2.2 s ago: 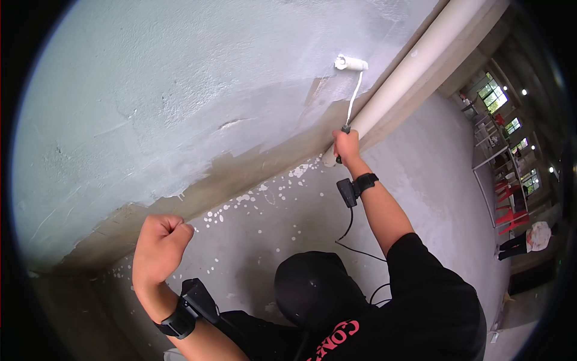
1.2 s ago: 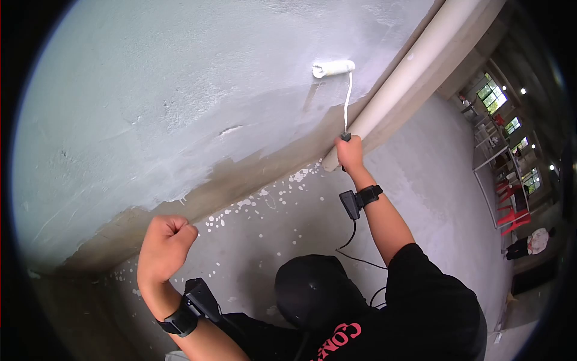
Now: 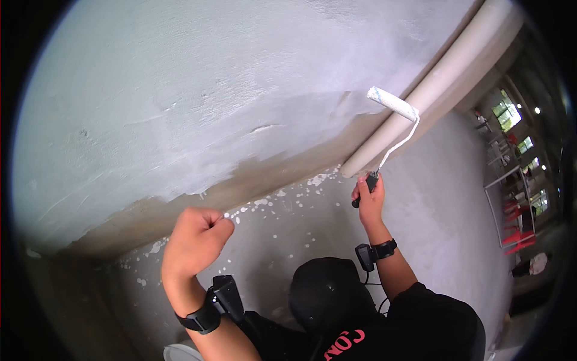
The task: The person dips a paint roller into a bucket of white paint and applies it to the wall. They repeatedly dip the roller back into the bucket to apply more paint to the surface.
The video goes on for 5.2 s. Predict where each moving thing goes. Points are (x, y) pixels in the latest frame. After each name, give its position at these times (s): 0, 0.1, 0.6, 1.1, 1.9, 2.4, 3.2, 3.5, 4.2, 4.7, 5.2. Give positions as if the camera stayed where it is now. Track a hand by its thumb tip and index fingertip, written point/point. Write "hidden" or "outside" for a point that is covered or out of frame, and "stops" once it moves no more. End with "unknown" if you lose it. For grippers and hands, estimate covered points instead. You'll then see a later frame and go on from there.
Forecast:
small white paint roller: (404, 140) (391, 136) (291, 167) (298, 160) (297, 167) (299, 160) (321, 155) (313, 153) (305, 151) (301, 160) (305, 151)
left hand: (226, 225)/(212, 240) (225, 225)/(212, 241) (212, 226)/(200, 243) stops
right hand: (361, 179)/(364, 181) (354, 181)/(357, 182) (324, 183)/(329, 177) (322, 184)/(327, 178) (322, 183)/(326, 178) (322, 183)/(327, 178) (326, 184)/(330, 181) (327, 184)/(330, 181) (322, 183)/(327, 179) (318, 183)/(323, 180) (322, 184)/(327, 181)

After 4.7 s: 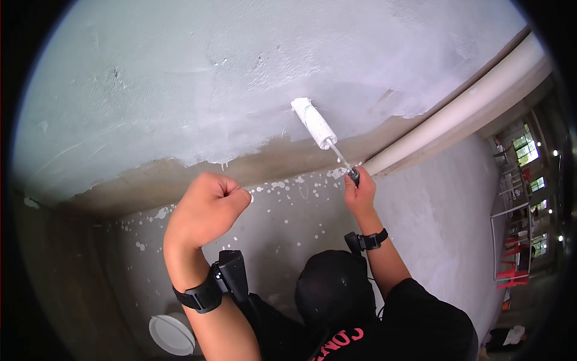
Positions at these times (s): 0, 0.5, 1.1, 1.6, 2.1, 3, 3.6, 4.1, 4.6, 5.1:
small white paint roller: (334, 148) (339, 141) (349, 139) (345, 138) (350, 138) (334, 142) (336, 139) (352, 145) (353, 137) (386, 144)
right hand: (346, 175)/(351, 172) (350, 176)/(355, 174) (352, 177)/(357, 175) (351, 175)/(357, 173) (352, 173)/(357, 173) (338, 181)/(334, 196) (340, 179)/(336, 196) (354, 183)/(347, 201) (355, 176)/(345, 195) (356, 187)/(360, 189)

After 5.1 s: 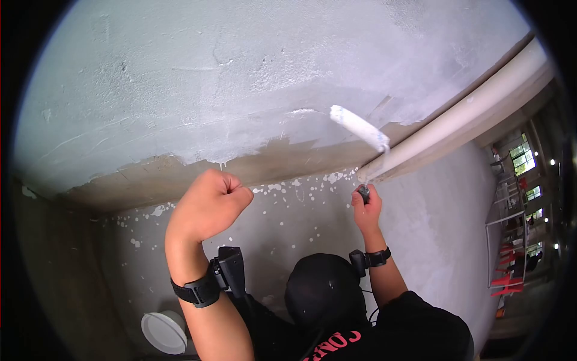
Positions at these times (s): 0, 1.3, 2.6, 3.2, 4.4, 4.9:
small white paint roller: (383, 149) (356, 137) (364, 138) (381, 142) (359, 120) (339, 121)
right hand: (353, 191)/(357, 192) (350, 179)/(355, 181) (351, 180)/(356, 182) (355, 187)/(356, 193) (384, 159)/(394, 167) (365, 166)/(375, 175)

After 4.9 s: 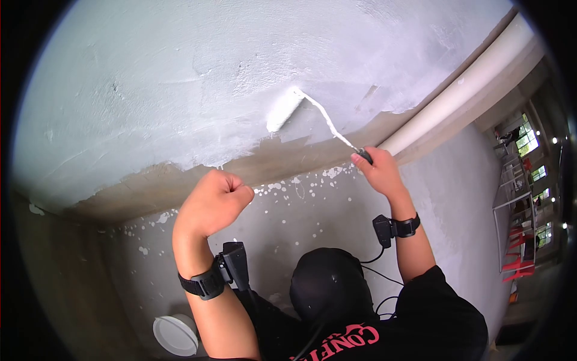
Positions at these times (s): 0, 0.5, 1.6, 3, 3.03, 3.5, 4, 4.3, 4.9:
small white paint roller: (325, 116) (314, 151) (228, 96) (122, 185) (118, 183) (46, 213) hidden (25, 199) (47, 173)
left hand: (245, 193)/(227, 205) (233, 193)/(216, 207) (244, 203)/(229, 217) (172, 184)/(182, 186) (169, 184)/(179, 185) (56, 225)/(68, 226) unknown
right hand: (355, 157)/(367, 165) (321, 189)/(325, 203) (291, 128)/(310, 124) (200, 208)/(186, 188) (199, 208)/(185, 187) (227, 221)/(213, 208) (218, 236)/(211, 231) (222, 238)/(221, 235) (219, 244)/(221, 243)

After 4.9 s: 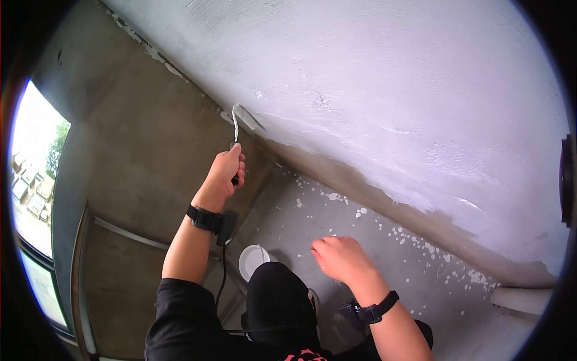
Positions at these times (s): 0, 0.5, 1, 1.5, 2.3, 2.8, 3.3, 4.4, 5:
small white paint roller: (236, 131) (273, 149) (325, 179) (341, 197) (248, 148) (218, 132) (233, 142) (338, 199) (406, 229)
left hand: (239, 146)/(241, 158) (275, 172)/(279, 190) (329, 227)/(330, 247) (321, 258)/(319, 277) (251, 168)/(255, 183) (222, 141)/(223, 150) (238, 155)/(240, 168) (317, 243)/(304, 252) (366, 262)/(349, 265)
right hand: (317, 251)/(321, 251) (329, 265)/(331, 266) (314, 285)/(312, 286) (303, 281)/(301, 282) (302, 286)/(300, 285) (258, 328)/(269, 327) (249, 325)/(261, 323) (251, 326)/(253, 321) (258, 328)/(256, 322)

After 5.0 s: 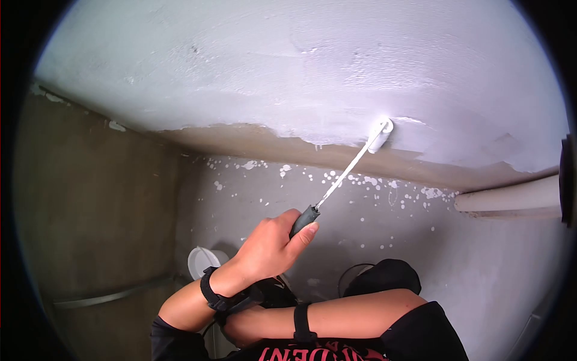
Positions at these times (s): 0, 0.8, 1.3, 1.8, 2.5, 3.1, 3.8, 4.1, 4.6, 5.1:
small white paint roller: (347, 170) (330, 156) (228, 148) (178, 154) (136, 168) (131, 150) (156, 160) (175, 165) (205, 168) (240, 171)
left hand: (315, 226)/(297, 235) (285, 212)/(268, 222) (202, 203)/(195, 219) (167, 201)/(170, 217) (144, 181)/(151, 191) (141, 158)/(144, 166) (176, 191)/(168, 194) (198, 203)/(190, 207) (231, 221)/(222, 223) (257, 237)/(248, 239)

